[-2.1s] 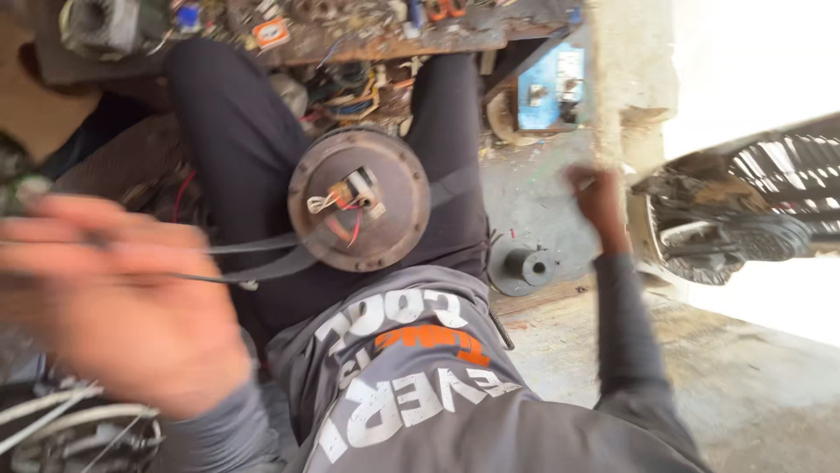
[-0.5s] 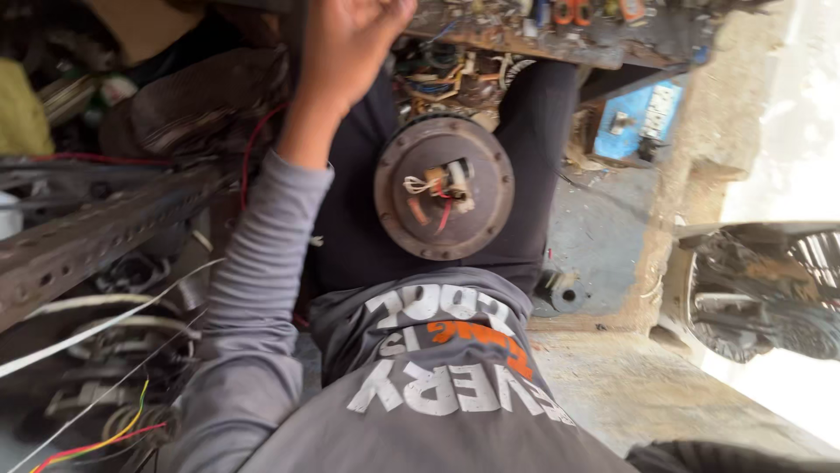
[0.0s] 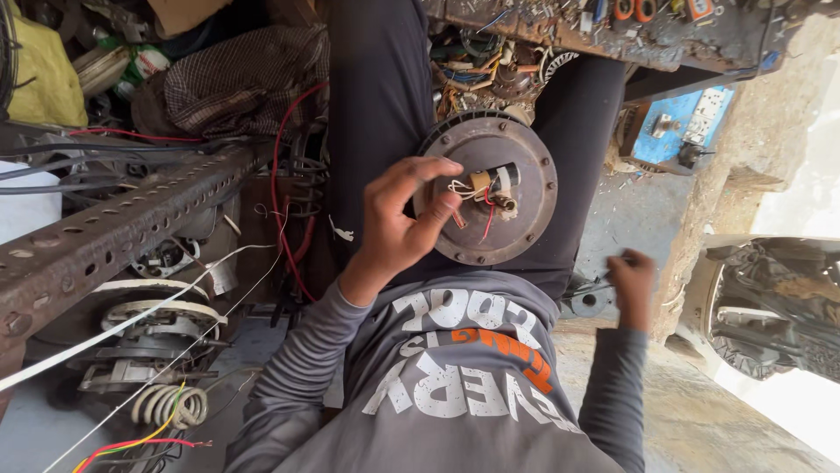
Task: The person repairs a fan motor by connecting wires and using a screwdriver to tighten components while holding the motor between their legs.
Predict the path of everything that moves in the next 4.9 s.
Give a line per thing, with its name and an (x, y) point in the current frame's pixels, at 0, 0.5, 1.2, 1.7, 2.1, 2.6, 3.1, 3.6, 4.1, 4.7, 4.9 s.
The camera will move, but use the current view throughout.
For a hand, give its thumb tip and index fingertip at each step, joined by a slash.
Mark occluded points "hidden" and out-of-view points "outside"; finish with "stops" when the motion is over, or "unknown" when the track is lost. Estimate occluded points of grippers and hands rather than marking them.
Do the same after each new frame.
left hand: (459, 192)/(454, 166) (468, 219)/(459, 195) (490, 202)/(488, 188) (480, 233)/(477, 226) (471, 226)/(468, 219) (474, 231)/(480, 224) (469, 234)/(474, 227) (465, 234)/(472, 225) (468, 233)/(476, 225) (463, 237)/(464, 219) (463, 238)/(464, 230)
right hand: (609, 254)/(610, 254) (562, 229)/(565, 226) (491, 244)/(497, 240) (514, 230)/(515, 224) (523, 233)/(528, 233) (499, 224)/(508, 226) (483, 227)/(494, 224) (502, 208)/(486, 173) (505, 203)/(491, 203) (488, 210)/(482, 188) (495, 202)/(488, 177)

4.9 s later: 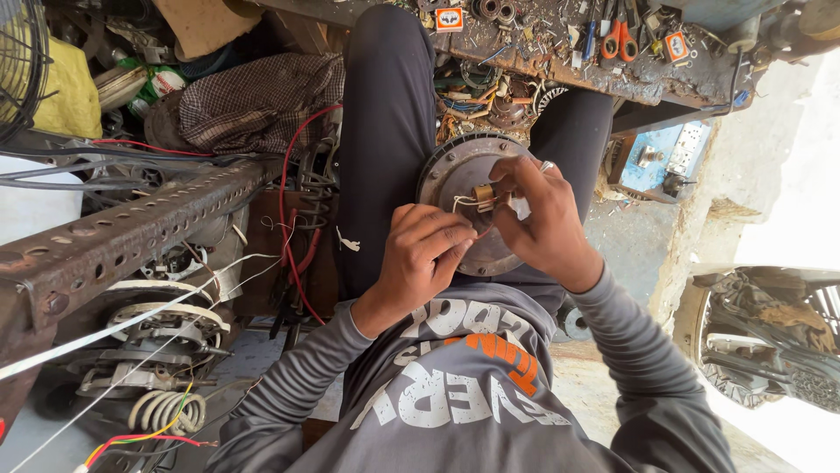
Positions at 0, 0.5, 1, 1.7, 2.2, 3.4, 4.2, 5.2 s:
round metal fan motor with capacitor and wires: (483, 202) (481, 201) (489, 193) (491, 189) (493, 188) (493, 192) (496, 194) (503, 163)
left hand: (471, 241)/(471, 233) (477, 236)/(472, 228) (490, 241)/(492, 232) (501, 241)/(506, 231) (500, 240)/(503, 232) (479, 237)/(490, 232) (489, 231)/(478, 227) (495, 207)/(469, 216)
right hand: (501, 206)/(495, 182) (499, 202)/(510, 184) (540, 240)/(544, 230) (512, 241)/(519, 237) (503, 241)/(507, 234) (498, 245)/(505, 240) (622, 138)/(623, 133) unknown

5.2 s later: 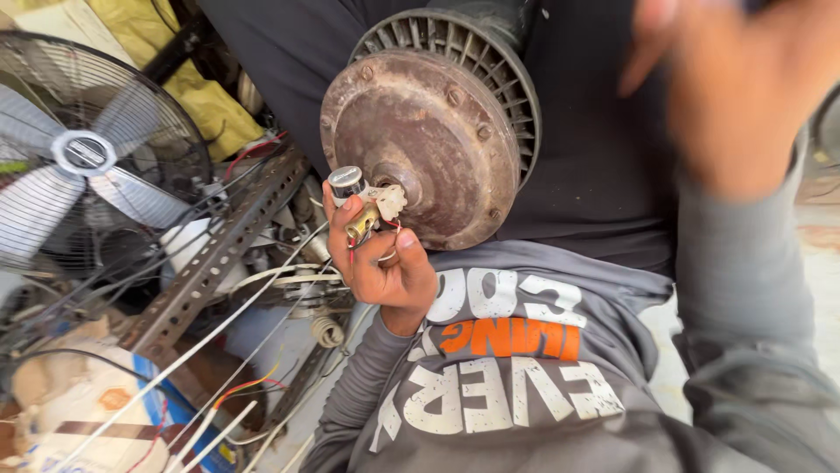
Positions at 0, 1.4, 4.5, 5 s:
round metal fan motor with capacitor and wires: (427, 138) (426, 189) hidden hidden
blue-handled screwdriver: hidden (538, 205) (535, 168) (587, 185)

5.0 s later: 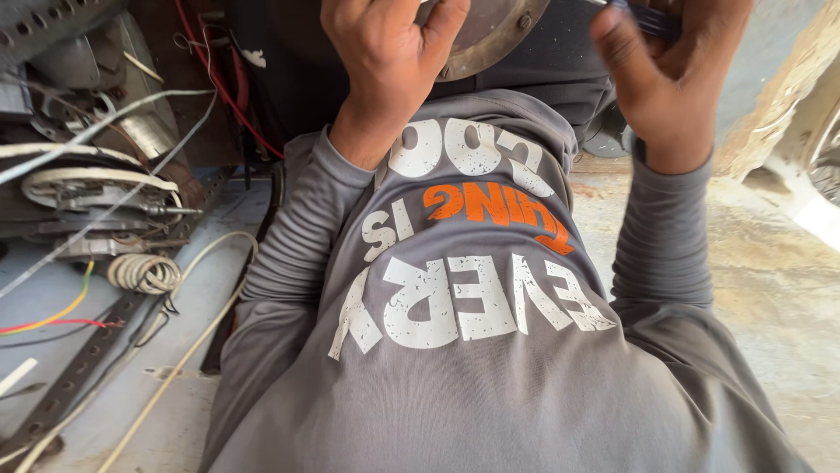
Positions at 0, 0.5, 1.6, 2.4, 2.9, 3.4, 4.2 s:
round metal fan motor with capacitor and wires: hidden (483, 20) (488, 7) outside outside outside outside
blue-handled screwdriver: (633, 14) (599, 22) (598, 24) (582, 24) (581, 25) (568, 23) (591, 55)
right hand: (620, 21)/outside (595, 26)/(621, 22) (594, 34)/(623, 41) (596, 30)/(609, 44) (592, 43)/(604, 33) (596, 54)/(592, 24) (617, 51)/(582, 84)

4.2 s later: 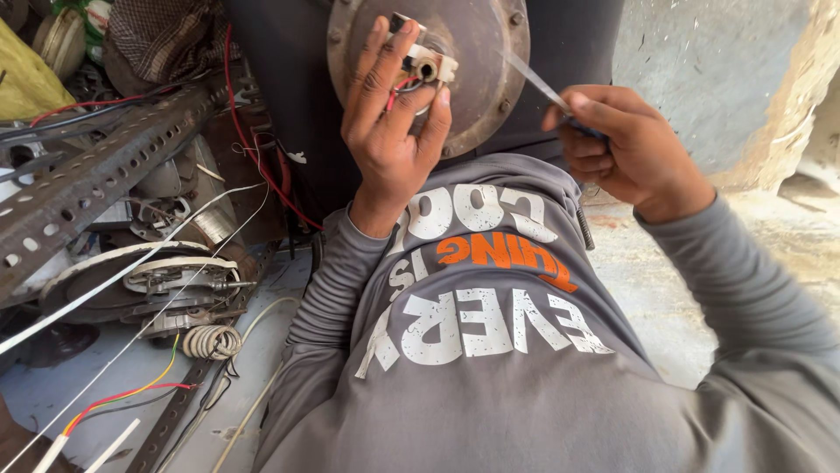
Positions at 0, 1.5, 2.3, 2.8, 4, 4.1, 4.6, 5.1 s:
round metal fan motor with capacitor and wires: (430, 63) (438, 53) (440, 41) (432, 48) stops
blue-handled screwdriver: (556, 100) (472, 119) (477, 97) (540, 2) (475, 88) (475, 86) (444, 88) (539, 51)
left hand: (442, 90)/(434, 90) (454, 128)/(449, 110) (462, 104)/(460, 77) (448, 94)/(442, 94) (458, 103)/(452, 89) (459, 102)/(452, 90) (457, 103)/(452, 84) (444, 99)/(440, 99)
right hand: (577, 93)/(554, 124) (458, 132)/(465, 120) (480, 102)/(477, 84) (539, 47)/(550, 19) (463, 94)/(471, 86) (464, 95)/(471, 86) (467, 106)/(468, 86) (564, 64)/(563, 57)

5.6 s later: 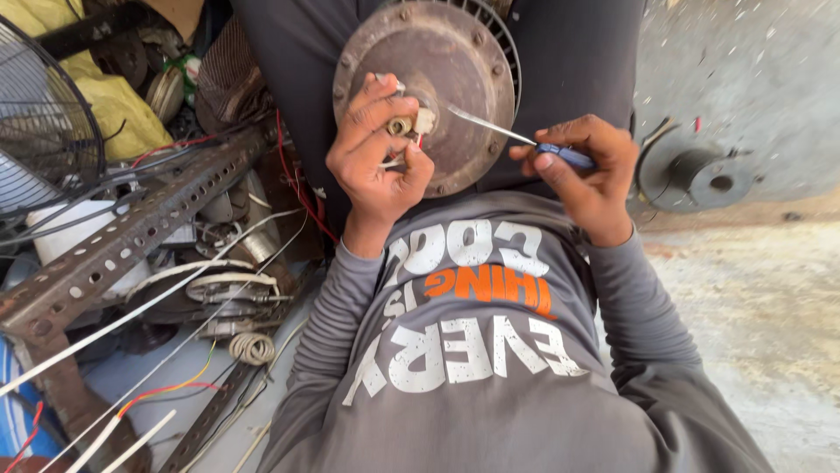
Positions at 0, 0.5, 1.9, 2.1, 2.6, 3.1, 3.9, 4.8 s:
round metal fan motor with capacitor and wires: (425, 97) (429, 99) (415, 106) (410, 112) (395, 127) (394, 128) (386, 132) (388, 112)
blue-handled screwdriver: (525, 139) (518, 145) (517, 137) (522, 135) (504, 126) (504, 120) (519, 121) (506, 147)
right hand: (538, 152)/(544, 142) (532, 156)/(532, 145) (522, 147)/(542, 134) (535, 129)/(543, 135) (510, 131)/(527, 128) (517, 128)/(529, 124) (550, 126)/(545, 126) (513, 155)/(537, 149)

